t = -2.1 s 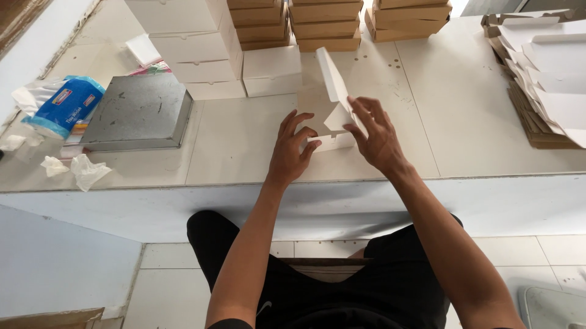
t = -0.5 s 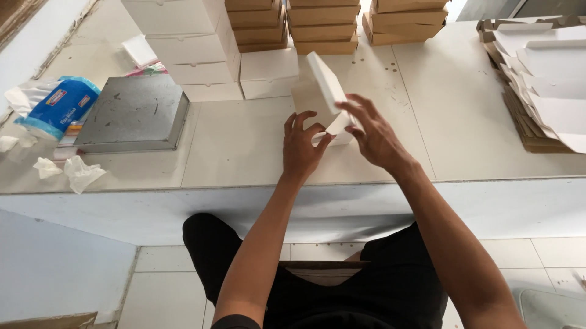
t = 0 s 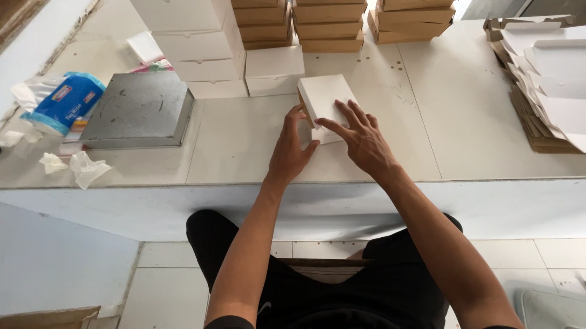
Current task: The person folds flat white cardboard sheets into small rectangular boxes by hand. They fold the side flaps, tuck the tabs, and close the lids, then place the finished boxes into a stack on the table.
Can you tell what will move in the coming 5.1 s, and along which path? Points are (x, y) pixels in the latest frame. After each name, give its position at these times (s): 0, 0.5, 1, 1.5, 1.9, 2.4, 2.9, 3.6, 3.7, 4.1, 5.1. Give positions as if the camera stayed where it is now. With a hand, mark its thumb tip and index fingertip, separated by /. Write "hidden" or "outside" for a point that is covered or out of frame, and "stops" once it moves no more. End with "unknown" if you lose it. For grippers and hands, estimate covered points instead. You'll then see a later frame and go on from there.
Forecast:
white cardboard box: (328, 108) (331, 116) (332, 119) (348, 119) (353, 121) stops
left hand: (317, 142)/(306, 114) (303, 128)/(287, 106) (319, 134)/(286, 103) (297, 139)/(294, 111) (331, 157)/(300, 98) (337, 163)/(315, 104) (332, 164)/(315, 106) (333, 162)/(319, 107) (334, 162)/(318, 107) (333, 161)/(319, 107) (328, 161)/(321, 110)
right hand: (350, 132)/(321, 123) (339, 138)/(344, 133) (351, 137)/(337, 129) (348, 130)/(341, 119) (325, 145)/(326, 135) (330, 140)/(323, 123) (330, 130)/(327, 117) (329, 143)/(322, 130) (337, 143)/(325, 130) (340, 138)/(333, 128) (383, 138)/(400, 111)

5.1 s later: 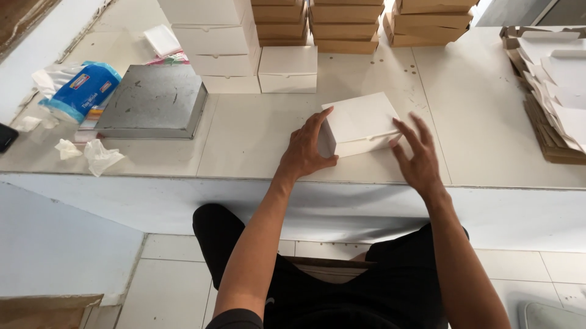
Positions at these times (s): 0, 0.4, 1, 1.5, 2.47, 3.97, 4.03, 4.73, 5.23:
white cardboard box: (362, 124) (357, 125) (357, 127) (302, 55) (291, 43) stops
flat white cardboard sheet: (568, 91) (568, 91) (568, 91) (568, 91) (568, 91) hidden (576, 76) (581, 104) (583, 85)
left hand: (337, 160)/(332, 110) (322, 148)/(332, 112) (331, 132)/(330, 107) (311, 130)/(315, 116) (312, 131)/(321, 126) stops
right hand: (393, 140)/(411, 113) (383, 154)/(398, 124) (371, 160)/(379, 124) (324, 79)/(327, 47) (523, 118)/(522, 99) unknown

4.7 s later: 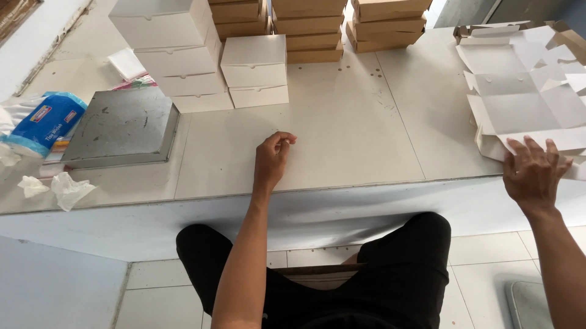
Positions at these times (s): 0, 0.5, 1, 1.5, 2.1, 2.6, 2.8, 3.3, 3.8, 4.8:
flat white cardboard sheet: (529, 99) (530, 79) (580, 24) (376, 124) (390, 155) (355, 161) (339, 154) (328, 151) (328, 153) (328, 157)
left hand: (283, 143)/(296, 142) (284, 143)/(297, 142) (287, 141)/(297, 140) (287, 141)/(297, 138) (281, 142)/(289, 134) (280, 144)/(285, 139) (307, 149)/(308, 137) (311, 152)/(296, 131) (294, 147)/(288, 129) (296, 148)/(287, 130)
right hand: (509, 155)/(511, 140) (544, 120)/(542, 122) (558, 62)/(554, 65) (347, 185)/(344, 164) (398, 174)/(403, 171) (378, 173)/(369, 150) (354, 166)/(348, 147) (355, 155)/(354, 135) (304, 151)/(292, 135) (354, 140)/(347, 127)

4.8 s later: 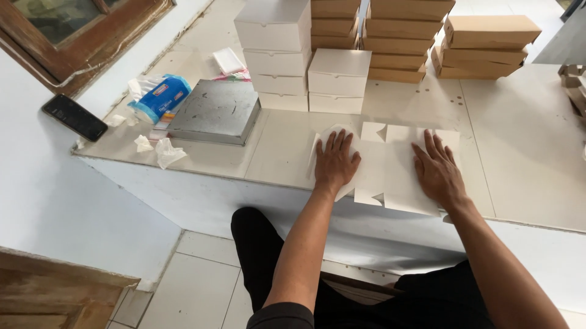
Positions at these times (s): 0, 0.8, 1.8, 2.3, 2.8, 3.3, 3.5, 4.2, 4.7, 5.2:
left hand: (357, 154)/(351, 136) (355, 152)/(348, 135) (355, 152)/(350, 138) (367, 167)/(357, 148) (372, 167)/(369, 155) (371, 166)/(371, 154) (370, 164)/(368, 151) (371, 162)/(365, 148) stops
right hand: (418, 157)/(413, 144) (379, 179)/(377, 161) (434, 166)/(424, 160) (429, 162)/(422, 157) (434, 146)/(435, 136) (463, 120)/(465, 116) (467, 121)/(456, 119) (434, 174)/(440, 176) (430, 176)/(430, 177) (405, 138)/(402, 120)

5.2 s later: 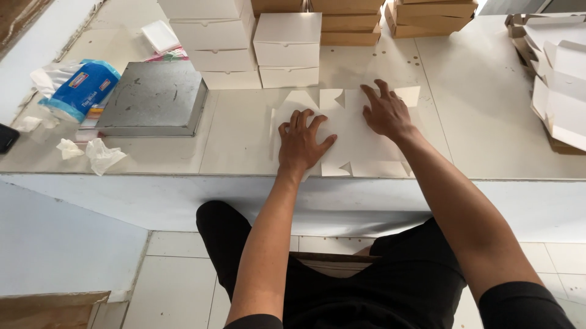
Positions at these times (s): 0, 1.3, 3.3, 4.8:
flat white cardboard sheet: (348, 133) (348, 137) (350, 135) (359, 136)
left hand: (334, 136)/(325, 122) (333, 124)/(341, 98) (339, 119)/(333, 111) (322, 112)/(315, 104)
right hand: (368, 109)/(363, 90) (365, 129)/(368, 125) (567, 259)/(524, 259) (361, 121)/(357, 108)

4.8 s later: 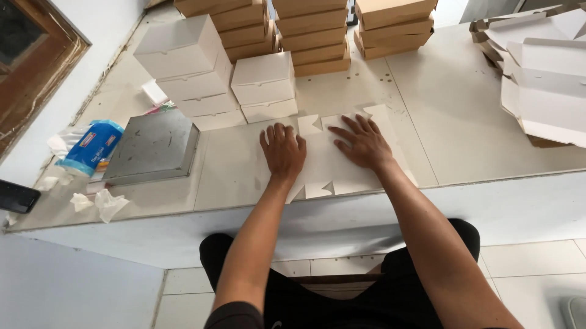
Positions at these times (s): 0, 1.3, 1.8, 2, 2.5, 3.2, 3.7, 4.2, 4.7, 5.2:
left hand: (298, 138)/(291, 132) (276, 171)/(270, 156) (298, 197)/(292, 175) (284, 190)/(282, 175) (286, 179)/(287, 161) (322, 199)/(321, 177) (336, 218)/(336, 197) (371, 193)/(369, 169) (392, 208)/(408, 193) (406, 191)/(408, 167)
right hand: (335, 141)/(331, 130) (334, 139)/(332, 127) (335, 140)/(333, 128) (335, 140)/(334, 127) (335, 139)/(334, 127) (336, 138)/(334, 126) (337, 140)/(334, 127) (359, 129)/(348, 117) (366, 131)/(349, 120) (372, 108)/(361, 101)

